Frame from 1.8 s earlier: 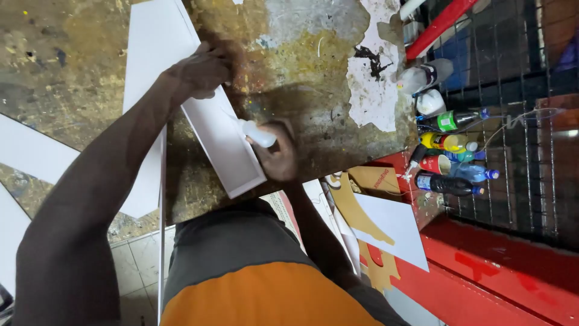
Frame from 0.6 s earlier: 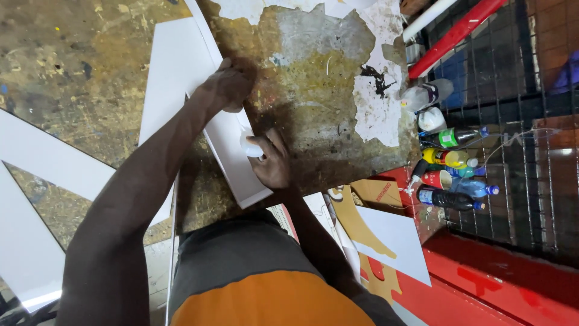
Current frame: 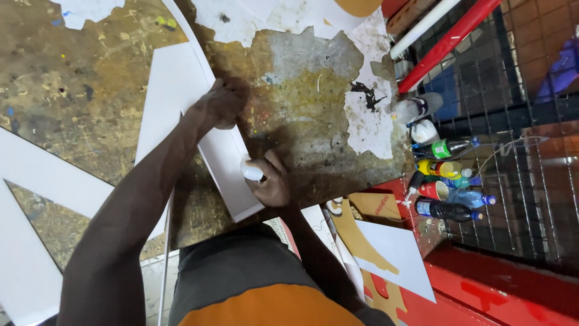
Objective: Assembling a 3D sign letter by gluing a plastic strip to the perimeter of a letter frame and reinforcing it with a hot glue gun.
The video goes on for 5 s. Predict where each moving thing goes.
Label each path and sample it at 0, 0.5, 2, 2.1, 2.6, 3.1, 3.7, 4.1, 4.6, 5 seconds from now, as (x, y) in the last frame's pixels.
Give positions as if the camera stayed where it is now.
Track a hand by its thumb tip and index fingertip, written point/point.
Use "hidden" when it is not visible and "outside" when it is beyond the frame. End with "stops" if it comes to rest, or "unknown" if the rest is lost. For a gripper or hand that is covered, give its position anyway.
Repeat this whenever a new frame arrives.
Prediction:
small white glue bottle: (252, 170) (290, 154) (285, 119) stops
large white sign letter frame: (172, 100) (172, 100) (177, 90) (174, 99) (183, 115) (166, 123) (156, 141) (149, 148) (138, 157) (138, 157)
long white plastic strip: (213, 81) (211, 81) (221, 107) (221, 109) (242, 136) (219, 152) (198, 164) (194, 169) (180, 173) (156, 178)
left hand: (233, 120)/(235, 117) (234, 123)/(235, 117) (194, 129)/(193, 100) (184, 144)/(162, 118) (171, 161)/(178, 144) (142, 146)/(143, 130) (157, 202)/(149, 190) (134, 208)/(129, 198) (112, 217)/(91, 214) (100, 219)/(89, 223)
right hand: (248, 172)/(248, 164) (288, 153)/(293, 151) (241, 158)/(242, 144) (244, 158)/(244, 144) (235, 184)/(233, 179) (152, 245)/(136, 221) (215, 161)/(200, 155) (209, 157)/(211, 162) (195, 164)/(183, 158) (168, 163)/(176, 168)

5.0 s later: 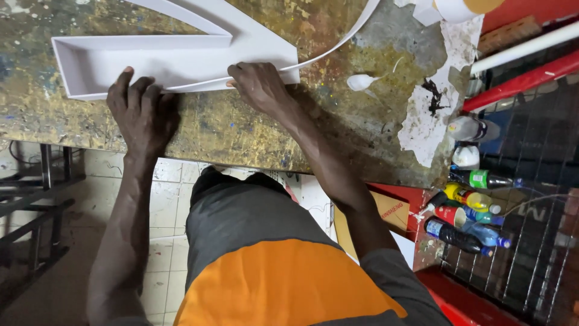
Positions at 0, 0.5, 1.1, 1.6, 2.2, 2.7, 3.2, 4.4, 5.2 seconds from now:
small white glue bottle: (360, 81) (360, 81) (360, 81) (360, 81) (360, 81) (360, 81) (360, 81) (331, 82) (321, 91)
large white sign letter frame: (213, 54) (213, 54) (213, 54) (213, 54) (213, 54) (213, 54) (213, 54) (209, 51) (209, 42)
long white plastic strip: (226, 80) (225, 79) (226, 80) (230, 83) (231, 85) (233, 85) (235, 83) (248, 81) (254, 79)
left hand: (167, 92)/(160, 89) (168, 96)/(150, 87) (164, 89)/(148, 85) (187, 97)/(185, 86) (192, 96)/(185, 86) (201, 102)/(207, 83) (211, 90)/(206, 88) (204, 104)/(203, 87) (210, 98)/(203, 86)
right hand: (236, 73)/(242, 81) (242, 74)/(239, 79) (238, 76)/(241, 80) (236, 85)/(235, 79) (237, 85)/(231, 67) (237, 86)/(233, 78) (239, 96)/(240, 92) (324, 81)/(338, 74) (315, 90)/(323, 79)

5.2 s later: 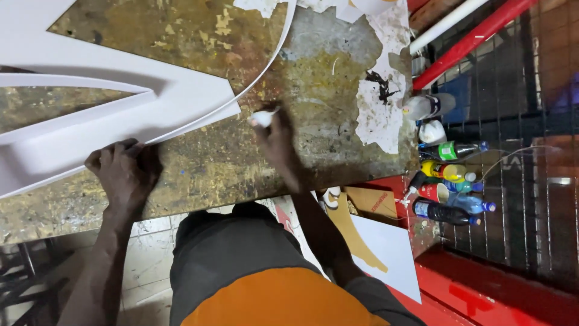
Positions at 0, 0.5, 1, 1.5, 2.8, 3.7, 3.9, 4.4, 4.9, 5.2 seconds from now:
small white glue bottle: (261, 118) (200, 146) (287, 101) (229, 86) (186, 68) (141, 73) (156, 70) (173, 58) (195, 56) (207, 52)
large white sign letter frame: (140, 101) (129, 89) stops
long white plastic strip: (194, 123) (199, 114) (199, 115) (184, 102) (178, 106) (181, 102) (164, 108) (171, 106) (186, 115) (192, 117)
left hand: (155, 154)/(145, 145) (158, 157)/(144, 144) (154, 157)/(141, 145) (131, 131)/(126, 125) (126, 129)/(123, 128) (123, 124)/(121, 130) (122, 122)/(120, 130) (122, 124)/(121, 128) (130, 136)/(124, 138) (128, 140)/(124, 142)
right hand: (253, 119)/(259, 107) (197, 154)/(192, 133) (283, 103)/(282, 96) (219, 92)/(225, 78) (169, 71)/(181, 58) (125, 81)/(128, 64) (141, 77)/(147, 64) (157, 62)/(164, 54) (182, 59)/(189, 51) (196, 54)/(203, 48)

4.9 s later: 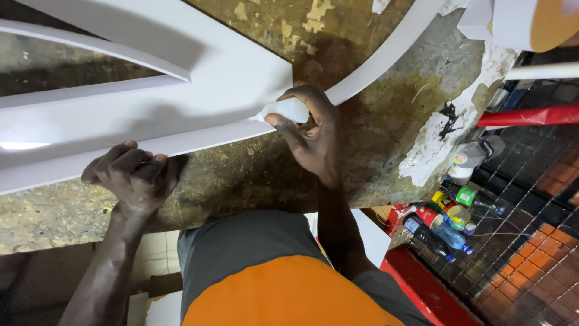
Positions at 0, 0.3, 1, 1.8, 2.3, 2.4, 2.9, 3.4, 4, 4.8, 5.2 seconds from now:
small white glue bottle: (286, 111) (303, 109) (334, 107) (329, 42) (334, 38) stops
long white plastic strip: (235, 131) (240, 131) (246, 130) (252, 122) (257, 122) (259, 119) (260, 122) (258, 124) (260, 120) (259, 123) (253, 115)
left hand: (162, 147)/(159, 161) (159, 149)/(158, 163) (151, 155)/(157, 164) (216, 135)/(206, 135) (207, 135)/(206, 136) (207, 136)/(207, 137) (207, 139)/(209, 139) (201, 139)/(201, 141) (186, 138)/(186, 140) (181, 133)/(178, 142) (185, 130)/(176, 128)
right hand: (269, 114)/(280, 102) (288, 110)/(299, 100) (322, 105)/(333, 102) (318, 54)/(332, 30) (311, 115)/(324, 100) (321, 101)/(326, 99) (321, 109)/(326, 108) (322, 110)/(328, 111) (326, 109)/(327, 106) stops

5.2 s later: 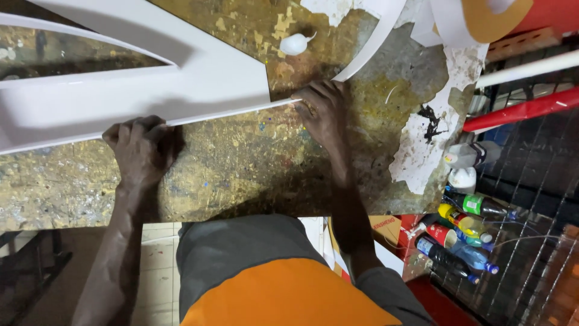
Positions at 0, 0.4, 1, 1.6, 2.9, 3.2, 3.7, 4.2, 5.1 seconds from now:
long white plastic strip: (233, 111) (235, 111) (239, 110) (240, 110) (247, 113) (249, 112) (251, 110) (246, 108) (236, 109)
left hand: (179, 131)/(171, 128) (181, 124)/(168, 126) (198, 119)/(198, 122) (195, 118)/(199, 121) (215, 121)/(214, 119) (231, 118)/(229, 116) (230, 117)/(229, 119) (218, 128)/(220, 117) (187, 119)/(173, 128)
right hand: (294, 99)/(294, 100) (294, 102)/(294, 100) (292, 103)/(293, 100) (290, 103)/(293, 100) (292, 105)/(294, 104) (293, 107)/(294, 105) (283, 112)/(280, 99) (284, 107)/(280, 99) (264, 109)/(273, 88)

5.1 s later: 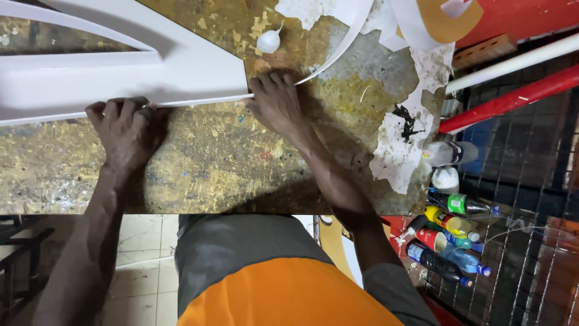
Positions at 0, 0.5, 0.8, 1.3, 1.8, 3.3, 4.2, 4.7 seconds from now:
left hand: (168, 107)/(153, 112) (168, 105)/(156, 110) (170, 109)/(157, 106) (154, 122)/(152, 107) (157, 115)/(156, 112) (181, 106)/(179, 104) (182, 114)/(182, 98) (182, 110)/(183, 98)
right hand: (243, 101)/(252, 82) (233, 96)/(227, 88) (236, 95)/(228, 89) (235, 95)/(227, 88) (233, 96)/(227, 91) (228, 101)/(225, 95) (236, 98)/(227, 90) (278, 70)/(288, 25)

